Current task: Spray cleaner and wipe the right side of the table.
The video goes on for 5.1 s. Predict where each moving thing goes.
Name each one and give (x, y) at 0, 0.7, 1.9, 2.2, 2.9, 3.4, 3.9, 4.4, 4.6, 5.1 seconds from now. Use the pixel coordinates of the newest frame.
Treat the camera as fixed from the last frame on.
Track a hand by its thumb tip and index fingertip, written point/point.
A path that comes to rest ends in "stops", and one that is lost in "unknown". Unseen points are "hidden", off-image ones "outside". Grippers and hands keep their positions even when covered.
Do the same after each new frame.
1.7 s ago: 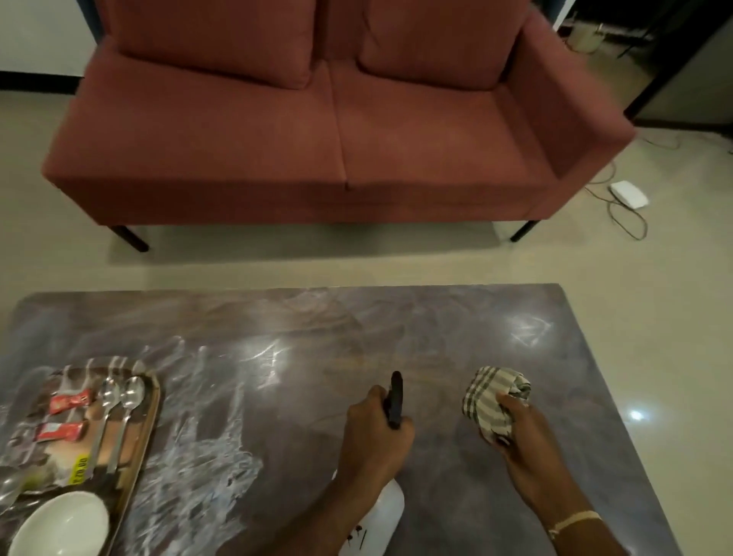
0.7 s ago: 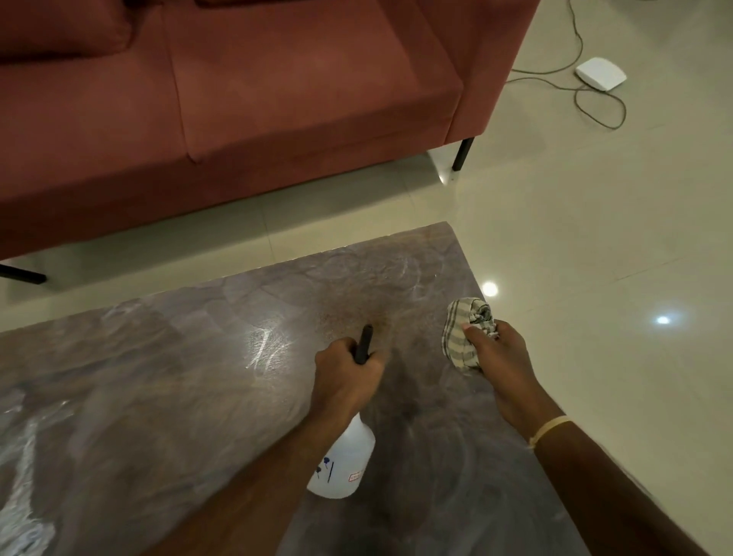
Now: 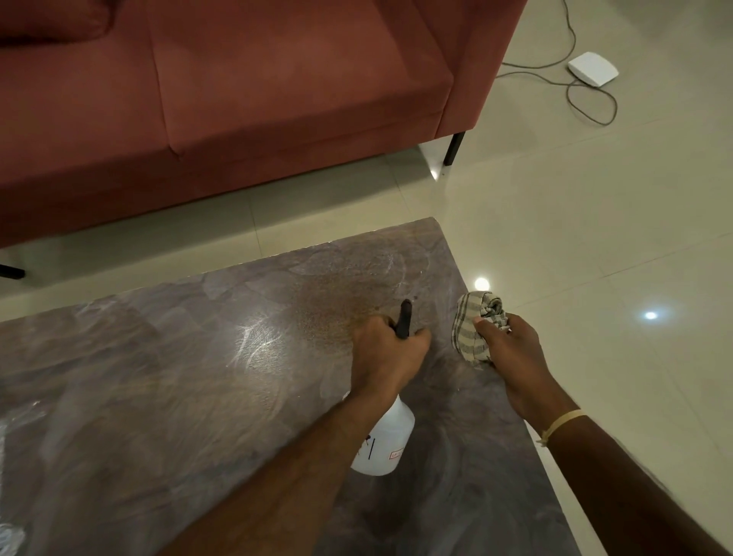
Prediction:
white spray bottle with black nozzle: (403, 329) (410, 421) (347, 449) (343, 422) (337, 396) (322, 412) (284, 390) (283, 422) (292, 440) (334, 439)
checkered cloth: (478, 324) (486, 346) (431, 284) (421, 239) (420, 219) (321, 259) (333, 245) (325, 316) (374, 270) (409, 250)
left hand: (425, 330)/(412, 347) (434, 415)/(418, 431) (372, 427)/(357, 441) (370, 400)/(353, 412) (370, 390)/(347, 381) (334, 410)/(331, 387) (296, 393)/(293, 379) (297, 427)/(292, 418) (309, 436)/(302, 436) (347, 440)/(346, 423)
right hand: (479, 316)/(480, 312) (488, 339)/(489, 334) (424, 302)/(429, 281) (430, 260)/(422, 242) (426, 239)/(417, 225) (335, 279)/(320, 264) (333, 266)/(320, 249) (346, 334)/(328, 315) (382, 287)/(375, 269) (421, 265)/(409, 250)

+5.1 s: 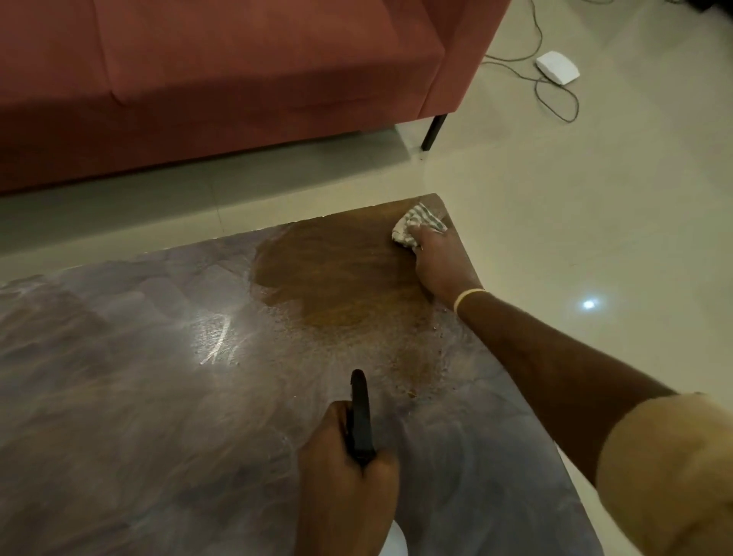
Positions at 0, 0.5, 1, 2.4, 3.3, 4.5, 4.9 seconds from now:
white spray bottle with black nozzle: (362, 448) (391, 406) (435, 451) outside outside outside outside
checkered cloth: (416, 226) (451, 284) (462, 275) (518, 374) (569, 465) (452, 485) (379, 510)
left hand: (378, 448)/(377, 427) (406, 411)/(405, 408) (454, 457)/(453, 458) outside outside outside outside
right hand: (430, 243)/(415, 226) (469, 299)/(449, 283) (470, 298)/(454, 288) (530, 420)/(514, 393) (580, 498)/(562, 467) (468, 523)/(447, 488) (407, 548)/(379, 528)

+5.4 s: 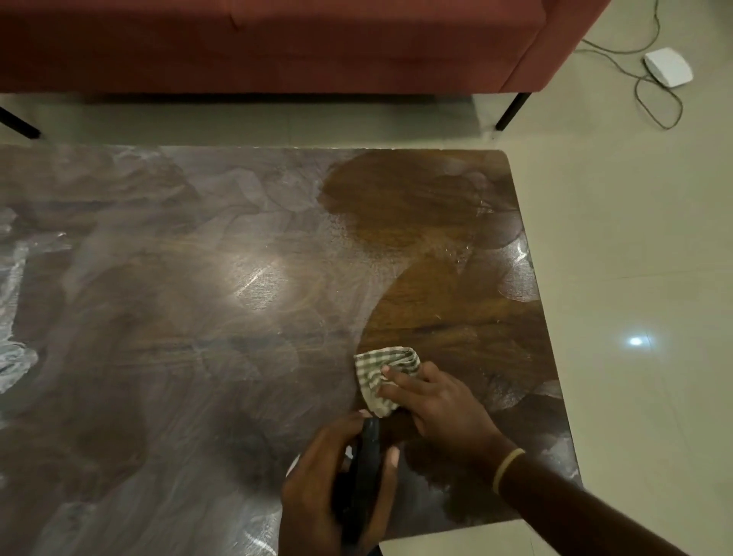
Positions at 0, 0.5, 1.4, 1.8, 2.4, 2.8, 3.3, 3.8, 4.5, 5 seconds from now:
white spray bottle with black nozzle: (359, 501) (355, 444) (312, 415) (271, 427) (253, 447) (257, 485) (280, 535) (298, 553) outside outside
checkered cloth: (384, 375) (408, 268) (382, 265) (356, 248) (272, 399) (270, 417) (323, 454) (403, 452) (431, 486) (410, 481)
left hand: (399, 450)/(378, 419) (391, 396)/(372, 388) (343, 396)/(323, 417) (307, 418)/(284, 436) (283, 439)/(265, 461) (283, 473)/(262, 480) (315, 512)/(291, 522) (326, 542)/(315, 543) outside outside
right hand: (406, 398)/(385, 374) (412, 294)/(403, 270) (380, 302)/(369, 277) (361, 274)/(350, 249) (307, 426)/(281, 410) (308, 457)/(286, 440) (348, 494)/(316, 472) (412, 478)/(399, 455) (420, 543)/(423, 498) (392, 543)/(381, 504)

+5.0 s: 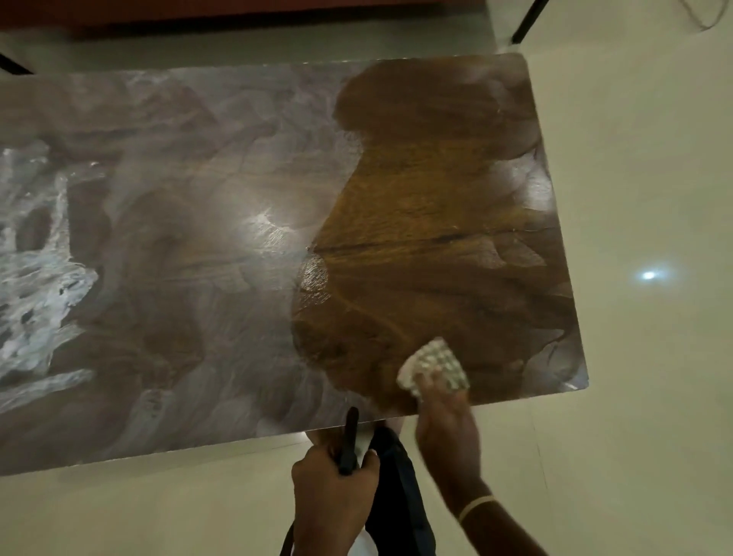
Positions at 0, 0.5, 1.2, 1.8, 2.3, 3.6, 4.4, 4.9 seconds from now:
white spray bottle with black nozzle: (347, 461) (300, 465) (289, 463) (252, 403) (271, 364) (267, 184) (237, 184) (188, 224)
checkered cloth: (432, 368) (294, 393) (294, 298) (262, 260) (278, 264) (316, 94) (250, 167) (229, 187)
left hand: (374, 445)/(361, 467) (323, 447)/(321, 476) (302, 441)/(286, 448) (269, 388)/(267, 397) (290, 346)/(272, 352) (296, 171)/(292, 185) (266, 168)/(261, 181) (222, 211)/(210, 215)
right hand: (419, 414)/(408, 387) (320, 423)/(295, 407) (317, 328)/(296, 316) (277, 306)/(259, 297) (296, 286)/(276, 277) (333, 98)/(311, 91) (279, 177)/(255, 171) (258, 203)/(231, 201)

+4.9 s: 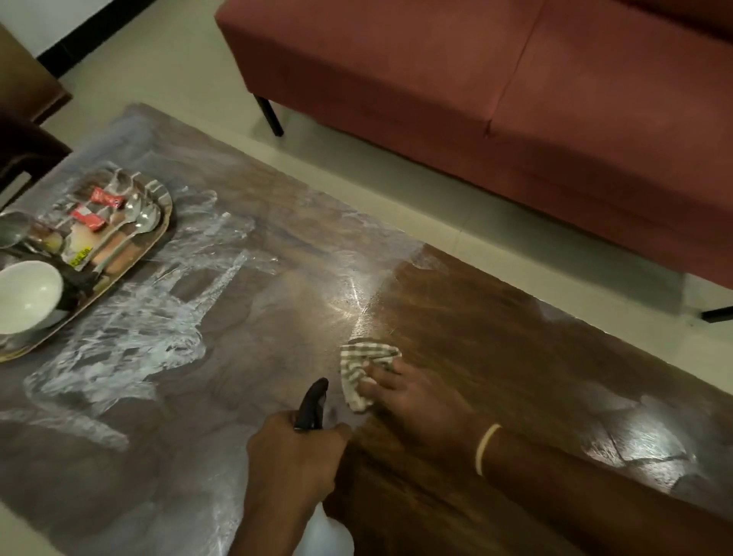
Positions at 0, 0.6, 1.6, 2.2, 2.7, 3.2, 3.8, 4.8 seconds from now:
white spray bottle with black nozzle: (308, 418) (247, 475) outside outside outside outside outside (107, 392)
checkered cloth: (364, 369) (342, 363) (332, 440) (253, 484) (242, 417) (222, 468) (210, 376) (248, 423)
left hand: (347, 423)/(334, 426) (284, 478)/(268, 491) outside outside outside outside outside (154, 400)/(114, 418)
right hand: (380, 406)/(357, 384) (356, 393)/(339, 374) (340, 491)/(320, 451) (244, 545)/(237, 498) (249, 452)/(232, 425) (239, 520)/(211, 481) (214, 402)/(205, 380) (244, 476)/(233, 438)

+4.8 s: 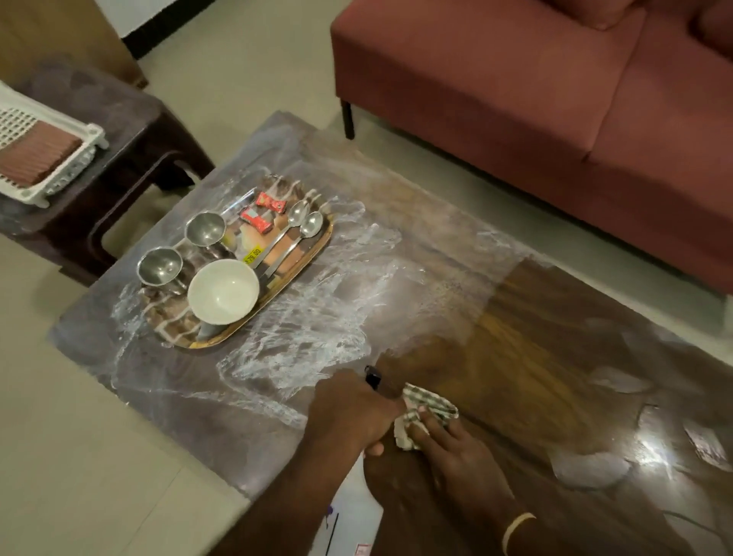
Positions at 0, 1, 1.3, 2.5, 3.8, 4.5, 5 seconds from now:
white spray bottle with black nozzle: (370, 382) (466, 274) (469, 262) (436, 322) (370, 407) (308, 494) (284, 534)
checkered cloth: (423, 414) (506, 287) (519, 241) (508, 251) (406, 315) (388, 291) (370, 309)
left hand: (412, 391)/(384, 404) (504, 290)/(475, 298) (490, 283)/(470, 285) (455, 328)/(447, 333) (405, 409)/(381, 421) (345, 479)/(328, 498) (325, 524)/(301, 532)
right hand: (427, 459)/(410, 426) (499, 309)/(486, 291) (534, 250)/(520, 237) (502, 256)/(518, 221) (412, 326)/(400, 306) (377, 337)/(368, 309) (377, 334)/(367, 303)

